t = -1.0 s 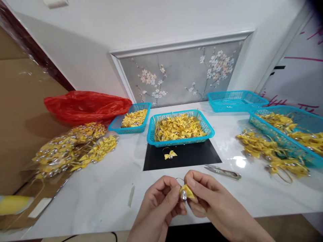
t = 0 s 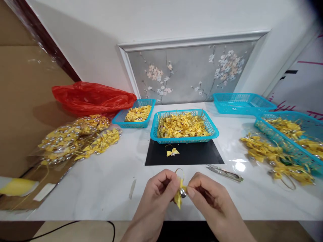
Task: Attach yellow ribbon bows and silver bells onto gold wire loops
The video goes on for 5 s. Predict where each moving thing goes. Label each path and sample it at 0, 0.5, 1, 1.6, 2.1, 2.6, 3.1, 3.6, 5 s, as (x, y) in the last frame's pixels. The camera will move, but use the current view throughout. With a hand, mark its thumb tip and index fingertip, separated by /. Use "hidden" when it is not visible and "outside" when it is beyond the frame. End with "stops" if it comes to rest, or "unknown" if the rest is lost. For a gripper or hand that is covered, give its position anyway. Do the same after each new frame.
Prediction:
yellow bow with silver bell on gold loop: (180, 192) (177, 186) (178, 190) (181, 194) (180, 199) (181, 191) (179, 196) (176, 193) (182, 193)
left hand: (183, 175)/(179, 191) (174, 171)/(174, 187) (174, 175)/(174, 190) (181, 178)/(179, 195) (186, 180)/(181, 193) (177, 181)/(175, 183) (175, 182)/(175, 185) (171, 182)/(173, 187) (178, 190)/(174, 201)
right hand: (187, 189)/(190, 205) (190, 196)/(192, 209) (180, 200)/(188, 212) (190, 196)/(187, 209) (192, 181)/(189, 182) (188, 186)/(189, 191) (183, 187)/(187, 204) (180, 191)/(179, 192) (186, 179)/(183, 192)

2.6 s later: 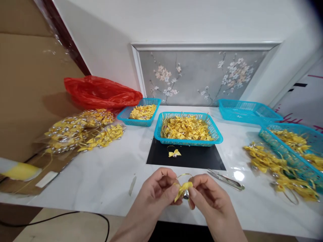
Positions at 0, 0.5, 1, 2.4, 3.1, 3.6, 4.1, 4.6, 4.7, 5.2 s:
yellow bow with silver bell on gold loop: (184, 191) (182, 196) (179, 193) (185, 193) (185, 190) (186, 194) (187, 197) (180, 199) (174, 196) (162, 205)
left hand: (180, 181)/(178, 183) (179, 181)/(178, 185) (175, 181)/(176, 187) (181, 190)/(176, 200) (193, 200)/(190, 211) (181, 197)/(179, 203) (184, 190)/(181, 211) (179, 186)/(181, 202) (174, 184)/(175, 199) (161, 190)/(162, 207)
right hand: (191, 187)/(191, 193) (186, 188)/(189, 205) (183, 191)/(181, 192) (190, 180)/(186, 193) (188, 177)/(187, 191) (186, 178)/(187, 191) (187, 178)/(188, 193) (179, 179)/(178, 190) (182, 178)/(179, 187) (168, 190)/(173, 208)

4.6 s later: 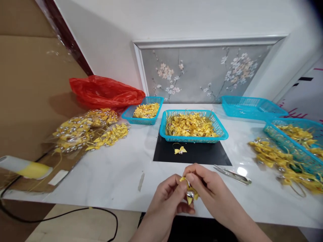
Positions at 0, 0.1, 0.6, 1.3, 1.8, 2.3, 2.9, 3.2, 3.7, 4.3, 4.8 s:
yellow bow with silver bell on gold loop: (190, 192) (184, 189) (174, 197) (174, 189) (170, 189) (162, 189) (165, 190) (166, 196) (168, 194) (125, 175) hidden
left hand: (188, 179)/(191, 194) (183, 177)/(185, 192) (172, 183)/(174, 199) (160, 176)/(173, 186) (177, 198)/(168, 183) (164, 189)/(157, 172) (155, 182)/(157, 188) (166, 185)/(163, 197) (161, 187)/(162, 194) (120, 172)/(118, 168) (106, 147)/(105, 145)
right hand: (188, 173)/(187, 183) (190, 171)/(188, 180) (178, 183)/(184, 200) (180, 177)/(185, 195) (177, 181)/(183, 199) (167, 180)/(177, 199) (166, 179)/(173, 194) (164, 181)/(169, 196) (165, 178)/(168, 194) (164, 178)/(163, 181) (177, 179)/(175, 186)

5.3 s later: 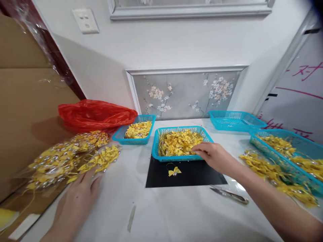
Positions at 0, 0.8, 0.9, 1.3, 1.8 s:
yellow bow with silver bell on gold loop: hidden (202, 195) (202, 207) (189, 234) (183, 229)
left hand: (100, 175)/(100, 170) (179, 205)/(176, 191) (186, 211)/(183, 195) (183, 231)/outside (167, 214)/(174, 228)
right hand: (197, 151)/(192, 154) (197, 179)/(199, 187) (196, 190)/(198, 199) (184, 219)/(183, 210) (188, 215)/(196, 241)

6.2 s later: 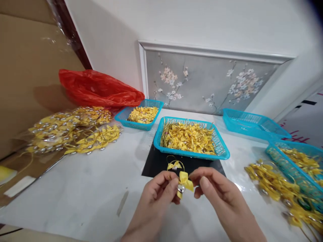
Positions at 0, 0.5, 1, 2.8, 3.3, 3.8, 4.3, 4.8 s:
yellow bow with silver bell on gold loop: (184, 184) (187, 194) (185, 196) (187, 203) (185, 204) (179, 204) (156, 206) (136, 227)
left hand: (180, 178)/(182, 187) (182, 191)/(179, 170) (187, 204)/(186, 196) (184, 203)/(186, 204) (179, 197)/(180, 184) (176, 202)/(174, 182) (150, 193)/(149, 187) (124, 222)/(126, 212)
right hand: (198, 178)/(189, 180) (189, 187)/(185, 186) (191, 203)/(191, 179) (196, 198)/(193, 210) (195, 196)/(192, 211) (188, 192)/(188, 209) (168, 189)/(165, 202) (156, 224)/(141, 238)

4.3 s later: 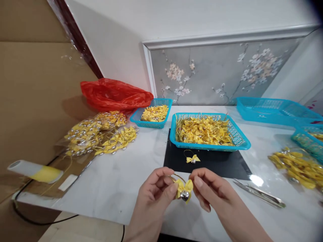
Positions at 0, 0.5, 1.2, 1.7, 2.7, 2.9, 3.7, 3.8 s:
yellow bow with silver bell on gold loop: (184, 190) (171, 206) (179, 213) (183, 214) (188, 214) (191, 218) (193, 210) (193, 210)
left hand: (177, 179)/(174, 175) (160, 203)/(161, 194) (161, 216)/(171, 225) (167, 219)/(176, 228) (172, 222)/(180, 232) (175, 218)/(188, 227) (171, 207)/(189, 211) (171, 206)/(190, 211)
right hand: (194, 176)/(191, 187) (187, 204)/(178, 214) (198, 209)/(187, 223) (189, 208)/(188, 219) (202, 207)/(207, 228) (198, 208)/(201, 228) (203, 210)/(196, 219) (207, 202)/(195, 209)

